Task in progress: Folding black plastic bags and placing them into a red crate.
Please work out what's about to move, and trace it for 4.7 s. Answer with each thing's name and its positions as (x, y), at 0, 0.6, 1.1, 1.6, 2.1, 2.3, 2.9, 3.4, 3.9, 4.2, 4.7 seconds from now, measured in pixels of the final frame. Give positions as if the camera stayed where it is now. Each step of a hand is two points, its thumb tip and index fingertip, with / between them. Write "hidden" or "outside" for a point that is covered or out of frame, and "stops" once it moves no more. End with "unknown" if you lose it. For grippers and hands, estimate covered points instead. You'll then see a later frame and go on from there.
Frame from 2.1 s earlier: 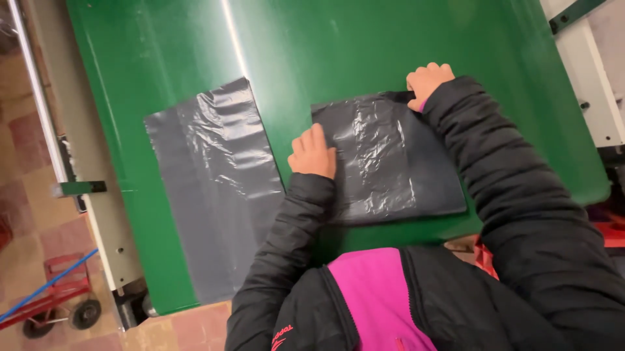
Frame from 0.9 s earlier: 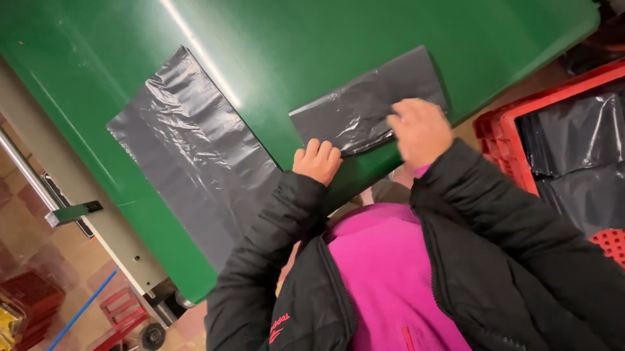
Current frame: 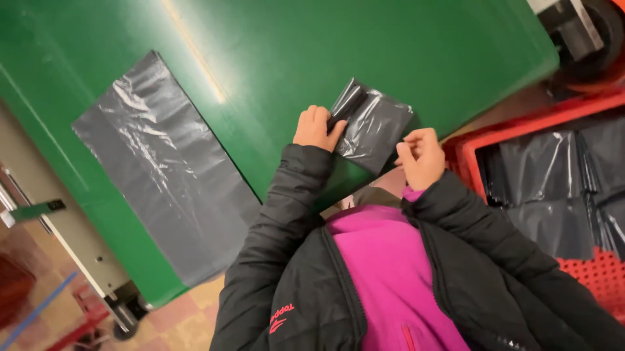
black plastic bag: (372, 127) (366, 144) (357, 150) stops
black plastic bag: (166, 166) (166, 166) (198, 212) (86, 306) (161, 178) (153, 179) (149, 165) (151, 198) (173, 186) (222, 154) (251, 136)
left hand: (343, 121)/(327, 120) (297, 251)/(298, 259) (196, 286)/(201, 282) (127, 347)/(131, 343) (122, 179)/(110, 173) (125, 183)/(109, 174) (121, 163)/(152, 149) (126, 220)/(106, 211) (189, 232)/(188, 227) (194, 145)/(215, 166) (229, 126)/(211, 125)
right hand: (398, 145)/(399, 137) (330, 182)/(324, 150) (285, 261)/(282, 249) (253, 276)/(249, 246) (199, 125)/(201, 126) (185, 124)/(184, 109) (161, 120)/(159, 115) (218, 189)/(209, 190) (201, 228)/(178, 220) (243, 188)/(236, 180) (277, 148)/(275, 150)

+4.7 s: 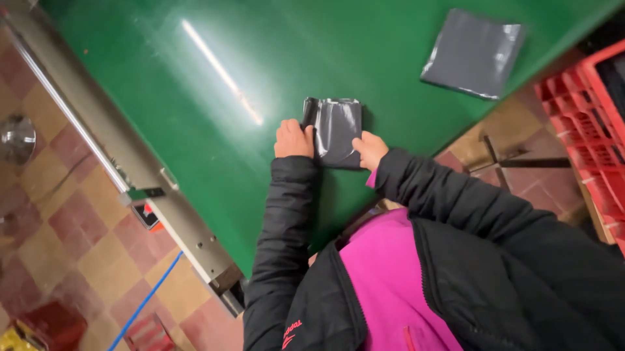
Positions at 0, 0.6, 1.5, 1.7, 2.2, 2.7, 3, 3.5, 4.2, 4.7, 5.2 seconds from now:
black plastic bag: (474, 54) (516, 67) (602, 93) outside hidden hidden hidden hidden hidden hidden hidden
black plastic bag: (334, 132) (480, 53) (611, 88) outside outside outside outside outside outside outside hidden
black plastic bag: hidden hidden hidden hidden (441, 101) (441, 101) (441, 101) (441, 101) (446, 143) (437, 161) (393, 99)
left hand: (311, 127)/(295, 130) (459, 37)/(441, 42) (618, 89)/outside outside (624, 161)/(598, 160) (604, 142)/(582, 145) (602, 157)/(587, 156) (454, 192)/(446, 186) (473, 237)/(462, 246) (445, 249)/(443, 244) (336, 110)/(331, 98)
right hand: (355, 139)/(352, 142) (512, 43)/(545, 14) (611, 90)/outside outside outside outside (608, 115)/outside (559, 96)/(583, 62) (531, 142)/(549, 122) (544, 170)/(527, 160) (474, 8)/(458, 24)

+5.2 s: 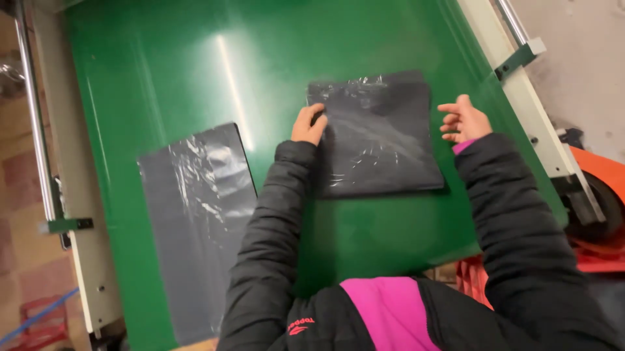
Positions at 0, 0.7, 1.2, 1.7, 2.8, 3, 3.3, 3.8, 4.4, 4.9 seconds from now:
black plastic bag: (374, 135) (367, 128) (390, 133) (402, 143) (388, 192) stops
black plastic bag: (198, 229) (198, 229) (198, 229) (198, 229) (198, 229) (198, 229) (231, 204) (233, 226) (219, 194) (210, 194)
left hand: (324, 119)/(325, 108) (336, 129)/(328, 106) (306, 117)/(337, 116) (355, 183)/(357, 173) (356, 213)/(341, 212) (282, 258)/(282, 267) (208, 292)/(208, 300) (188, 313)/(191, 314) (130, 196)/(151, 191) (165, 191)/(150, 174)
right hand: (460, 99)/(444, 107) (381, 90)/(382, 77) (422, 135)/(420, 133) (414, 175)/(408, 159) (433, 218)/(435, 213) (376, 245)/(371, 242) (322, 278)/(318, 282) (305, 287)/(304, 286) (260, 163)/(249, 167) (237, 153)/(241, 144)

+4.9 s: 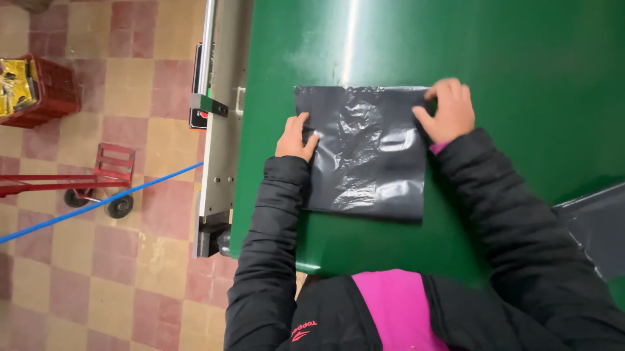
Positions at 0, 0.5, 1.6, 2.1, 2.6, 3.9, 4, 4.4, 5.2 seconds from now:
black plastic bag: (598, 229) (598, 229) (598, 229) (598, 229) hidden outside outside hidden hidden
black plastic bag: (363, 151) (364, 143) (429, 186) (454, 158) (619, 153) outside outside outside outside
black plastic bag: hidden hidden hidden hidden hidden outside outside outside (571, 117)
left hand: (316, 137)/(306, 115) (353, 142)/(355, 130) (401, 189)/(403, 195) (454, 150)/(441, 142) (624, 139)/(604, 120) (611, 262)/outside (587, 245)/(613, 232) (585, 264)/(599, 263) (484, 90)/(474, 91)
right hand: (416, 110)/(427, 100) (403, 97)/(406, 86) (416, 230)/(409, 221) (470, 181)/(468, 184) outside outside outside outside outside

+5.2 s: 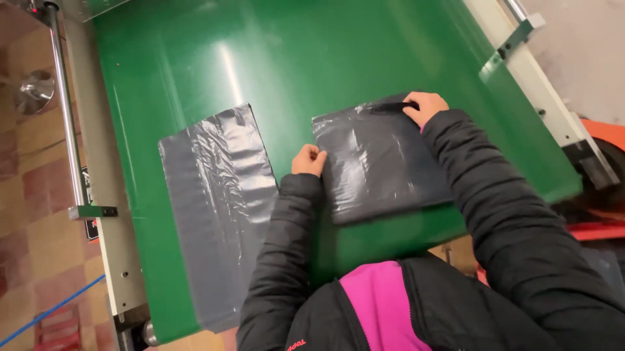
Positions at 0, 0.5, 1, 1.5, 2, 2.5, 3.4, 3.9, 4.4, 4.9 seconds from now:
black plastic bag: (383, 158) (388, 149) (402, 152) (411, 167) (402, 193) (380, 236) (314, 287) stops
black plastic bag: (220, 210) (220, 210) (220, 210) (220, 210) (220, 210) (220, 210) (209, 246) (204, 244) (225, 237) (223, 228)
left hand: (324, 151)/(319, 153) (348, 160)/(349, 153) (316, 151)/(341, 145) (364, 210)/(362, 203) (372, 170)/(372, 187) (357, 208)/(340, 208) outside (102, 313)/(126, 294) (158, 251)/(144, 239) (174, 242)/(168, 231)
right hand: (404, 109)/(406, 101) (399, 117)/(400, 101) (438, 157)/(437, 152) (438, 191)/(430, 179) (408, 217)/(403, 216) (411, 237)/(416, 236) (288, 329)/(292, 334) (271, 247)/(260, 245) (234, 199)/(237, 189) (218, 196)/(216, 183)

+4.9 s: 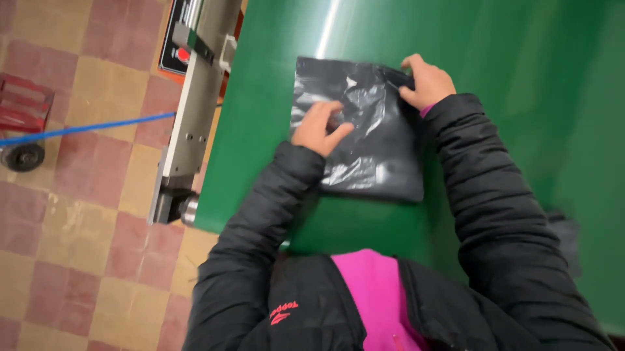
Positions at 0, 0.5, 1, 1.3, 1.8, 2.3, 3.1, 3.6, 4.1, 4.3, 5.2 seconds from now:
black plastic bag: (563, 244) (563, 244) (563, 244) (563, 244) (563, 244) outside outside outside hidden hidden hidden
black plastic bag: (358, 129) (352, 152) (389, 166) (417, 162) (460, 170) (600, 193) outside outside outside outside outside
left hand: (339, 120)/(334, 105) (281, 145)/(282, 129) (356, 221)/(354, 214) (392, 140)/(391, 158) (471, 166)/(469, 156) (618, 175)/(606, 163) outside outside (563, 334)/(559, 319) (561, 328)/(557, 316) (545, 291)/(584, 280)
right hand: (401, 91)/(406, 75) (393, 187)/(387, 177) (371, 226)/(362, 206) (429, 197)/(421, 189) (478, 193)/(487, 185) (614, 218)/(623, 220) outside outside outside outside outside

